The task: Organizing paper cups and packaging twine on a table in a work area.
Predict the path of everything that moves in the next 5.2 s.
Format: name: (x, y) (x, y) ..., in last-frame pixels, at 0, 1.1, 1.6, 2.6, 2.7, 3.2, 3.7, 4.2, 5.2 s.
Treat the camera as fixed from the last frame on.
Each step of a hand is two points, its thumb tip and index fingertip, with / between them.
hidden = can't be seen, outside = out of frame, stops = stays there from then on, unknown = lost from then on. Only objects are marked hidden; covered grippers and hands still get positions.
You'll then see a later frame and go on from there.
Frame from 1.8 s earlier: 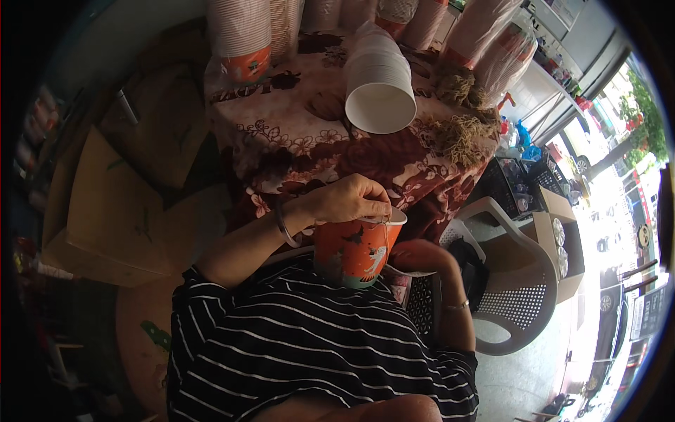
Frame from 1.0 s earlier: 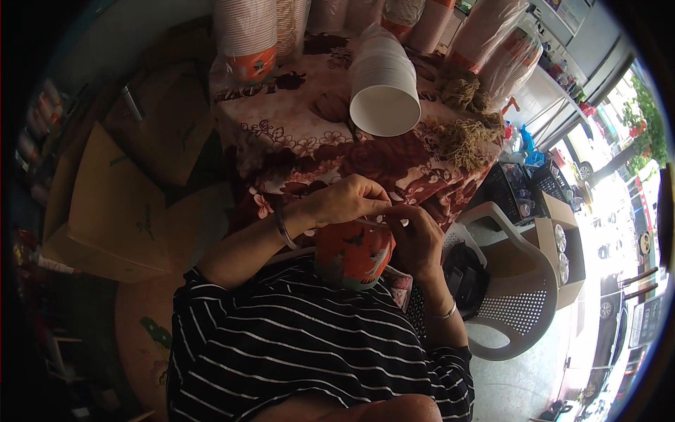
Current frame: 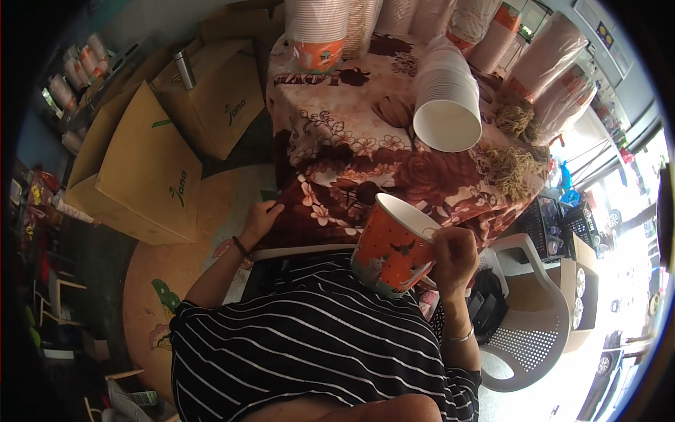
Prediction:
orange printed paper cup: (394, 246) (399, 248) (401, 248) (402, 250) (402, 251) (462, 241) (432, 234) (386, 241) (385, 248)
piece of jute twine: (429, 232) (430, 232) (427, 232) (427, 232) (427, 233) (420, 227) (412, 222) (405, 216) (404, 223)
left hand: (282, 207)/(277, 205) (257, 244)/(258, 239) (291, 267)/(295, 260) unknown
right hand: (439, 233)/(445, 234) (439, 234)/(445, 235) (435, 237)/(440, 234) (436, 236)/(442, 234) (436, 237)/(441, 234) (516, 226)/(520, 225) (475, 213)/(481, 211) (415, 220)/(420, 216) (416, 224)/(414, 220)

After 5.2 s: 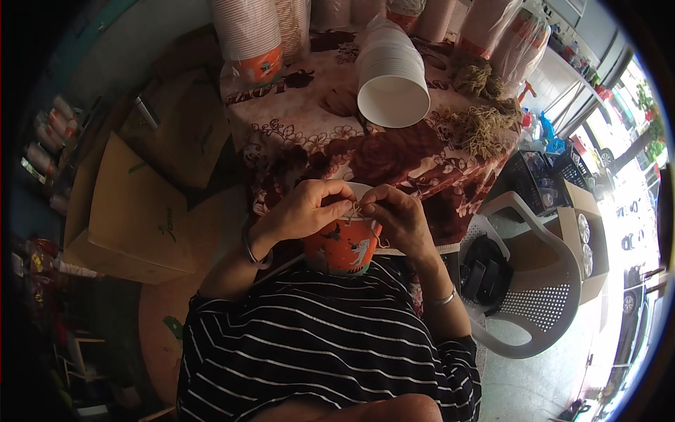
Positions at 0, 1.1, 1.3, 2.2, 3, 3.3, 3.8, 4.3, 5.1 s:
piece of jute twine: (356, 209) (371, 219) (370, 219) (369, 214) (362, 206) (362, 207) (357, 207) (361, 204) (366, 212)
right hand: (369, 207)/(366, 204) (378, 203)/(378, 203) (377, 201)/(377, 201) (391, 187)/(383, 185) (370, 206)/(365, 196) (376, 200)/(372, 194) (369, 203)/(368, 204) (380, 194)/(375, 196) (368, 219)/(370, 205)

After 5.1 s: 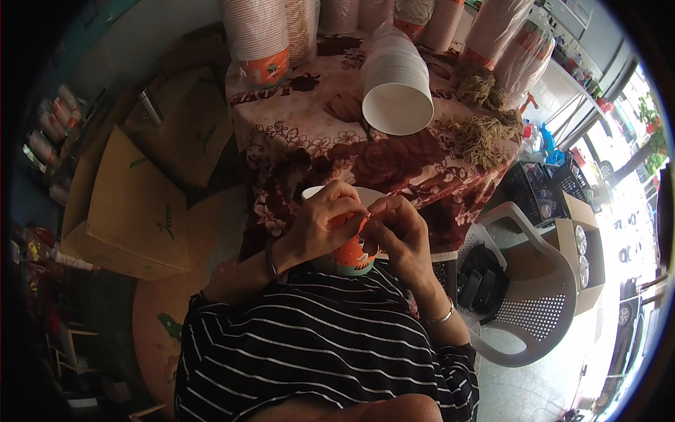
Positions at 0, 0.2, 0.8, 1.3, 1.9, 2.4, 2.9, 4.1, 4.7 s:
orange printed paper cup: (349, 241) (350, 240) (367, 228) (377, 223) (381, 224) (355, 225) (330, 232) (368, 232) (364, 235)
piece of jute twine: (368, 216) (369, 218) (386, 226) (374, 227) (375, 229) (408, 249) (353, 198) (395, 176) (364, 191)
left hand: (364, 219)/(367, 211) (361, 221)/(367, 213) (365, 229)/(365, 217) (366, 228)/(370, 222) (364, 232)/(368, 228) (333, 188)/(338, 179) (304, 169)/(322, 159) (370, 225)/(368, 221) (366, 220)/(365, 216)
right hand: (370, 224)/(372, 210) (376, 226)/(378, 214) (410, 231)/(413, 218) (369, 262)/(364, 251) (367, 271)/(365, 259) (444, 231)/(447, 211) (396, 239)/(393, 226) (424, 194)/(422, 174) (373, 230)/(373, 205)

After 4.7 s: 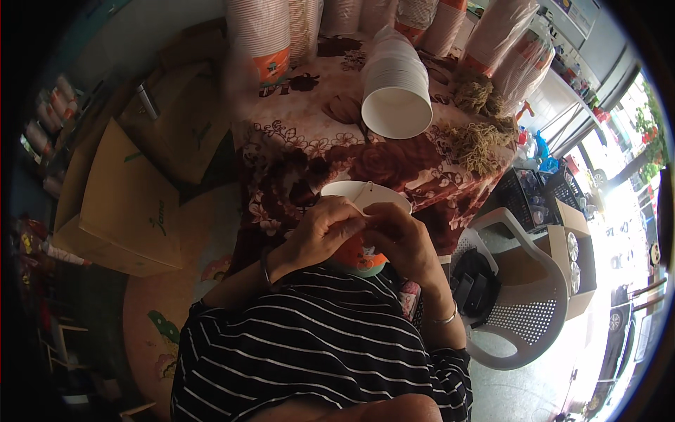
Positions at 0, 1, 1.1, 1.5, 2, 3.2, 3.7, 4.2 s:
orange printed paper cup: (361, 237) (360, 229) (359, 230) (360, 232) (358, 232) (346, 228) (340, 241) (344, 245)
piece of jute twine: (362, 194) (358, 194) (358, 195) (358, 194) (358, 194) (341, 186) (369, 199) (362, 216)
left hand: (363, 223)/(362, 219) (373, 242)/(361, 229) (371, 234)/(360, 227) (360, 220)/(360, 216) (361, 226)/(360, 220) (348, 218)/(358, 208) (347, 211)/(358, 192) (355, 215)/(368, 203)
right hand: (370, 233)/(371, 208) (371, 236)/(363, 210) (372, 231)/(365, 212) (374, 224)/(376, 214) (373, 225)/(375, 215) (386, 202)/(385, 201) (384, 197)/(382, 196) (380, 222)/(379, 217)

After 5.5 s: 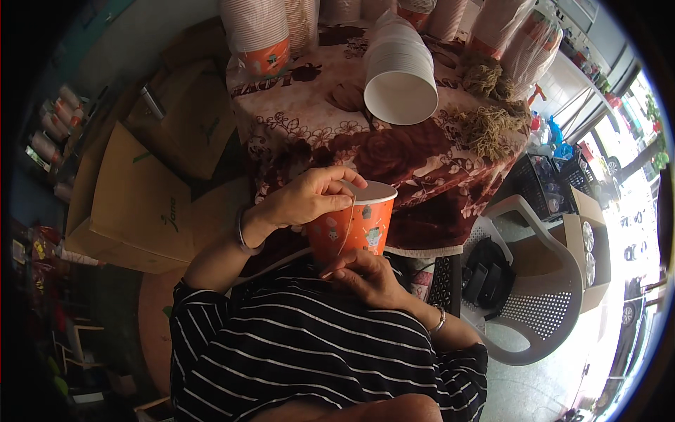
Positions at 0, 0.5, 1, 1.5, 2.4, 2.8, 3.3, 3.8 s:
orange printed paper cup: (352, 226) (353, 233) (352, 237) (354, 237) (346, 238) (340, 236) (334, 235) (335, 231)
piece of jute twine: (346, 234) (377, 208) (373, 212) (370, 216) (364, 207) (361, 200) (363, 196) (363, 190)
left hand: (352, 201)/(364, 188) (357, 207)/(369, 194) (364, 209)/(378, 192) (368, 215)/(385, 197) (362, 206)/(366, 199) (362, 188)/(365, 179) (356, 205)/(359, 196) (352, 181)/(357, 186)
right hand: (339, 272)/(336, 268) (394, 229)/(395, 224) (382, 235)/(384, 224) (381, 235)/(379, 222) (372, 204)/(373, 197) (363, 200)/(368, 195) (365, 192)/(369, 180) (376, 193)/(374, 184)

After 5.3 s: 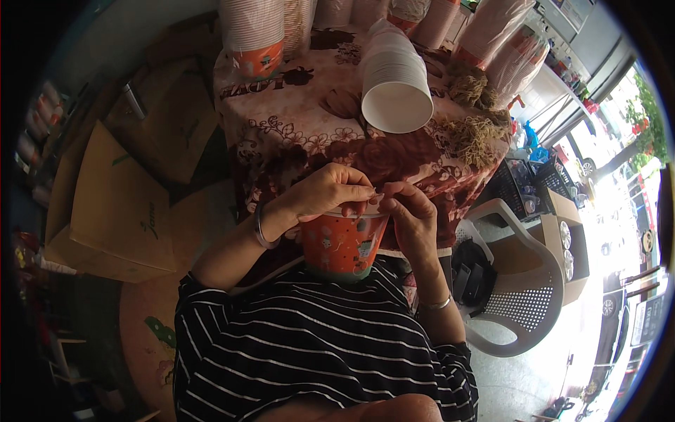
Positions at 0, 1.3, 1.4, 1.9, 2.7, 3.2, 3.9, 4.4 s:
left hand: (373, 191)/(374, 201) (378, 196)/(381, 196) (378, 194)/(381, 195) (373, 194)/(378, 190) (361, 190)/(365, 185) (379, 195)/(387, 181) (376, 189)/(380, 181) (374, 189)/(374, 182)
right hand: (388, 200)/(389, 187) (400, 192)/(394, 187) (392, 197)/(390, 184) (395, 191)/(393, 188) (389, 210)/(388, 205) (389, 191)/(385, 187) (379, 203)/(376, 189) (382, 200)/(382, 197)

